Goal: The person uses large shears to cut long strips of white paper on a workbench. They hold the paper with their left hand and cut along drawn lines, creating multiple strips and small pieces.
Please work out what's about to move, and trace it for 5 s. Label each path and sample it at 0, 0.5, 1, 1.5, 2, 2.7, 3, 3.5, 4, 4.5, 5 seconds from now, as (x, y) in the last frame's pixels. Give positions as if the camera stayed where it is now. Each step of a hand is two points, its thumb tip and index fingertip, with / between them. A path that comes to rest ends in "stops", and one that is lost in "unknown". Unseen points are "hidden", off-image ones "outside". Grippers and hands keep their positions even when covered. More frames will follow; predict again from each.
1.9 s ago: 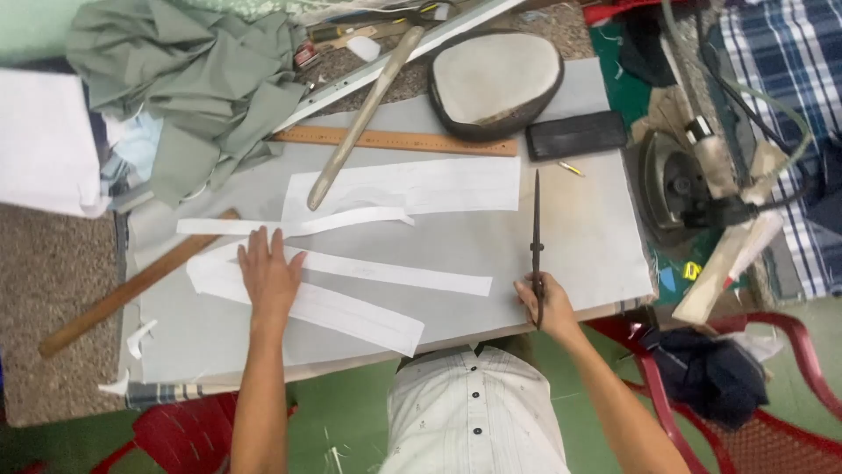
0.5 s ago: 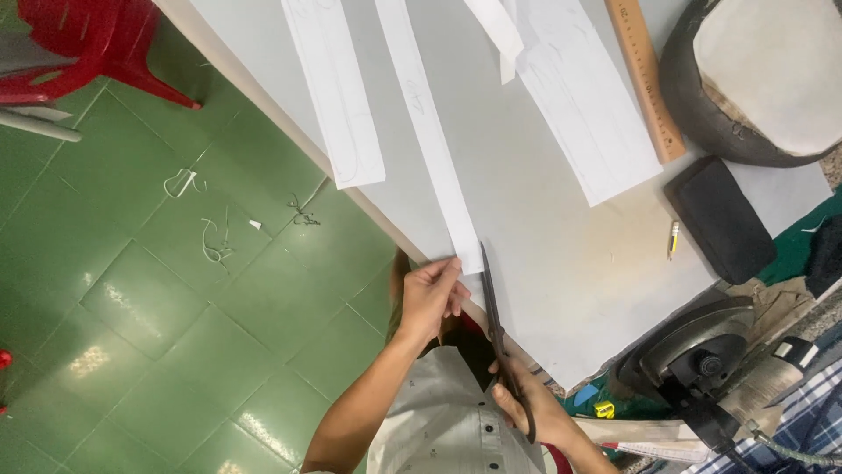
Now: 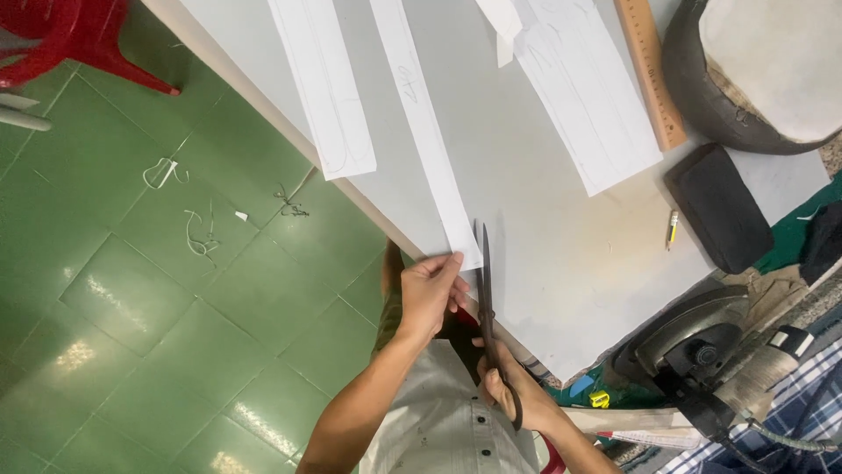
large black shears: (487, 319) (485, 308) (487, 309) (493, 309) (496, 307) (499, 295) (485, 277) (483, 278) (483, 275) (473, 244) (471, 237)
left hand: (460, 255)/(466, 259) (459, 255)/(466, 262) (460, 255)/(467, 262) (460, 255)/(469, 263) (460, 254)/(468, 263) (460, 257)/(469, 266) (457, 268)/(448, 288) (433, 179)/(421, 131) stops
right hand: (486, 368)/(470, 342) (483, 363)/(470, 347) (487, 360)/(478, 349) (491, 359)/(490, 346) (496, 356)/(498, 351) (507, 351)/(505, 348) (487, 330)/(483, 323) (484, 329)/(484, 327) (483, 321)/(487, 327) (468, 294)/(476, 301) (463, 285)/(468, 292)

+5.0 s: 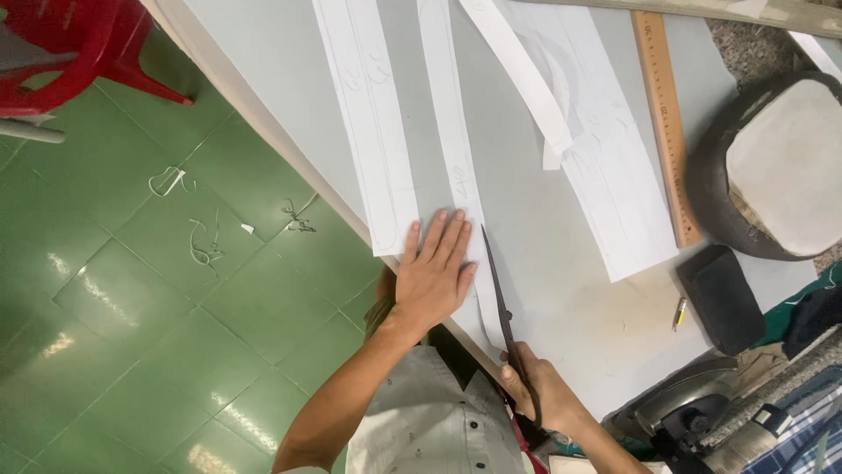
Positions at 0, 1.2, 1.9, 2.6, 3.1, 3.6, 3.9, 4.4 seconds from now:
large black shears: (505, 316) (492, 280) (485, 244) (478, 218) (486, 267) (484, 262) (483, 258) (480, 244)
narrow white paper strip: (458, 165) (460, 169) (461, 170) (458, 173) (472, 242) (466, 236) (465, 233) (462, 227)
left hand: (476, 263)/(470, 220) (460, 185)/(453, 134) (459, 183)/(453, 135) (457, 183)/(452, 136) (450, 183)/(443, 137) (448, 146)/(446, 95) (448, 145)/(447, 93) (444, 139)/(442, 89)
right hand: (500, 368)/(498, 364) (484, 329)/(489, 335) (478, 292)/(482, 296) (466, 265)/(477, 275) (483, 317)/(486, 323) (480, 310)/(480, 313) (476, 306)/(478, 312) (474, 290)/(473, 295)

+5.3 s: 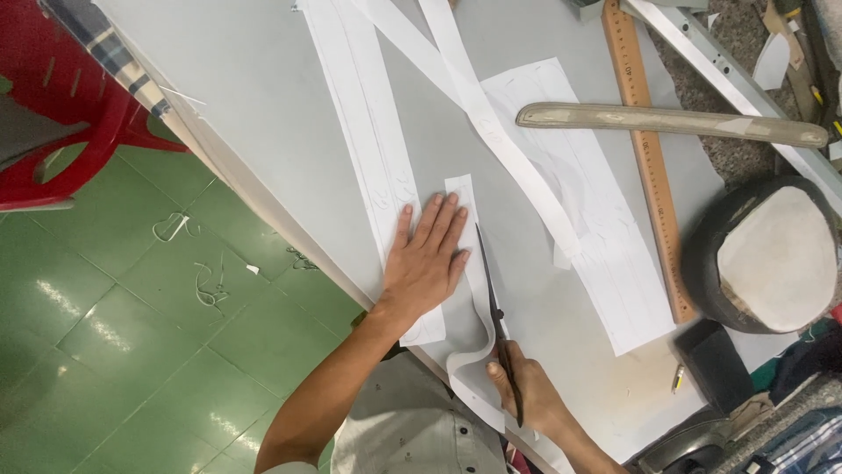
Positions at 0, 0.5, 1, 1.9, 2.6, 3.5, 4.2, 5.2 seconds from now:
large black shears: (497, 316) (493, 299) (487, 276) (493, 276) (498, 269) (605, 366) (624, 383) (575, 383)
narrow white paper strip: (488, 329) (487, 326) (478, 318) (482, 318) (477, 315) (512, 118) (499, 34) (499, 34)
wide white paper strip: (379, 158) (379, 158) (379, 158) (379, 158) (379, 158) (379, 158) (379, 158) (383, 182)
thin white paper sliver: hidden (530, 397) (530, 397) (530, 397) (530, 397) (530, 397) (547, 345) (206, 68)
left hand: (469, 251)/(465, 206) (464, 236)/(456, 186) (463, 237)/(456, 186) (465, 237)/(456, 186) (464, 237)/(454, 185) (574, 97)/(554, 24) (542, 378)/(536, 329) (423, 295)/(419, 303)
right hand: (490, 362)/(499, 373) (491, 351)/(488, 347) (476, 327)/(480, 325) (488, 322)/(495, 326) (500, 316)/(501, 319) (574, 403)/(581, 400) (587, 411)/(587, 410) (502, 393)/(530, 389)

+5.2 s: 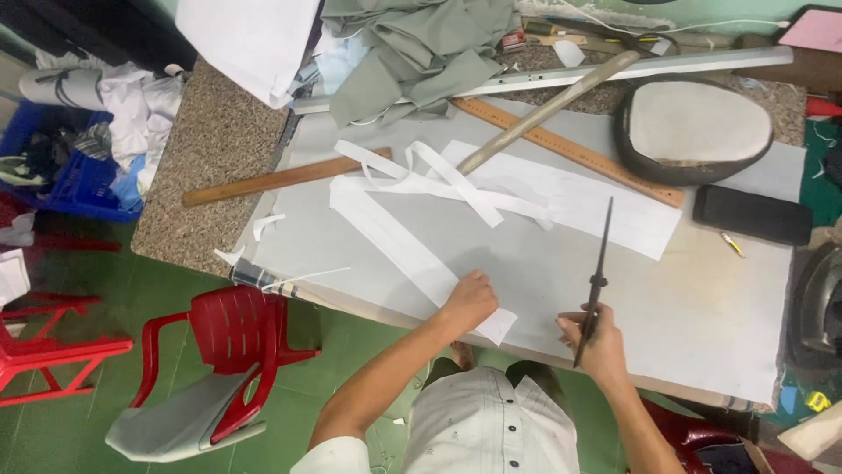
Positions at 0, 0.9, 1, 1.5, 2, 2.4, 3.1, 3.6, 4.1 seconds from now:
large black shears: (597, 280) (567, 266) (571, 269) (589, 296) (629, 364) (632, 375) (602, 358) stops
wide white paper strip: (414, 259) (419, 267) (419, 267) (426, 270) (440, 277) (451, 283) stops
left hand: (480, 307)/(478, 312) (339, 233)/(312, 228) (359, 261)/(334, 247) (532, 315)/(497, 295) (526, 365)/(532, 362) (523, 352)/(538, 332) (545, 344)/(547, 340) stops
right hand: (555, 319)/(580, 310) (552, 310)/(571, 301) (560, 310)/(578, 304) (604, 329)/(606, 334) (674, 396)/(679, 399) (680, 404)/(664, 410) (637, 393)/(621, 393) (630, 392)/(617, 394) (629, 393)/(616, 394)

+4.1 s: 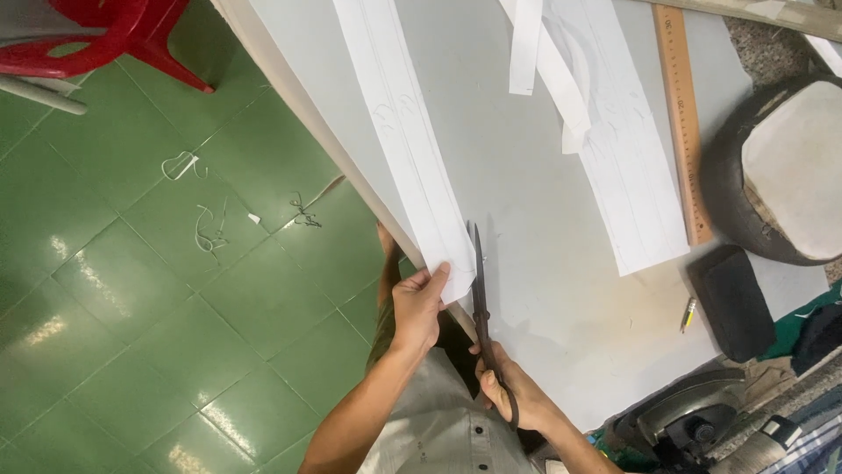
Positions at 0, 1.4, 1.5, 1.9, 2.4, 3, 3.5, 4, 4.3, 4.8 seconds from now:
large black shears: (482, 316) (486, 314) (487, 314) (493, 313) (504, 316) (480, 282) (481, 279) (470, 252) (466, 243) (454, 213)
left hand: (446, 266)/(451, 265) (444, 266)/(449, 266) (444, 266)/(449, 264) (445, 267)/(450, 267) (446, 266)/(451, 269) (413, 197)/(397, 165) (422, 183)/(409, 139) (421, 181)/(407, 136) stops
right hand: (482, 371)/(467, 356) (488, 368)/(476, 359) (490, 368)/(480, 361) (496, 365)/(493, 361) (513, 369)/(505, 360) (484, 335)/(479, 332) (481, 331)/(482, 330) (466, 301)/(470, 301) (460, 291)/(465, 292) (444, 255)/(452, 264)

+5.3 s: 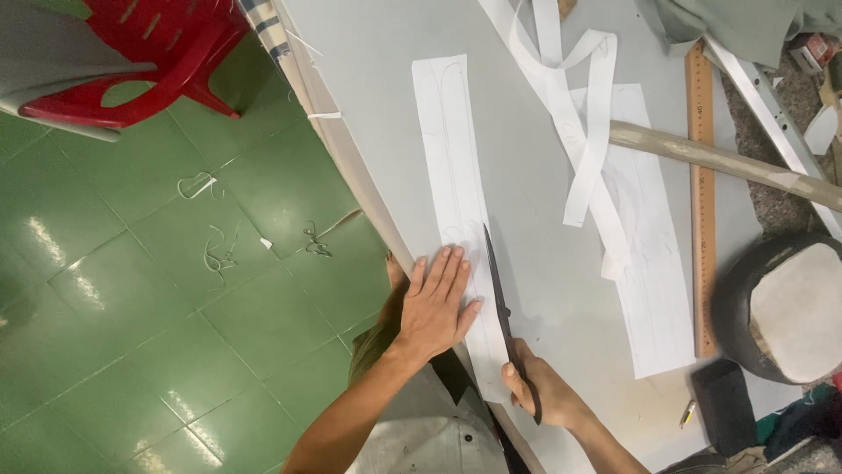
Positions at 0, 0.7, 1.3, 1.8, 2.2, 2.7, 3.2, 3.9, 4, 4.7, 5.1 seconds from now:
large black shears: (504, 313) (494, 284) (493, 277) (487, 248) (486, 241) (486, 243) (485, 238) (481, 206) (479, 202) stops
wide white paper strip: (462, 232) (465, 241) (462, 238) (462, 239) (463, 241) (464, 236) (463, 225) (458, 223) (457, 221) (455, 211) (453, 209)
left hand: (480, 303)/(468, 258) (460, 189)/(456, 137) (460, 188)/(455, 136) (458, 184)/(450, 129) (459, 181)/(450, 125) (452, 141)/(452, 92) (452, 134)/(454, 84) (450, 132)/(451, 82) stops
right hand: (503, 365)/(498, 359) (490, 334)/(485, 331) (485, 323)/(489, 336) (481, 295)/(479, 294) (477, 288)/(478, 298) (475, 289)/(477, 301) (478, 281)/(478, 292) (470, 248)/(476, 270) (467, 244)/(479, 266) (468, 234)/(477, 261) (467, 235)/(479, 263)

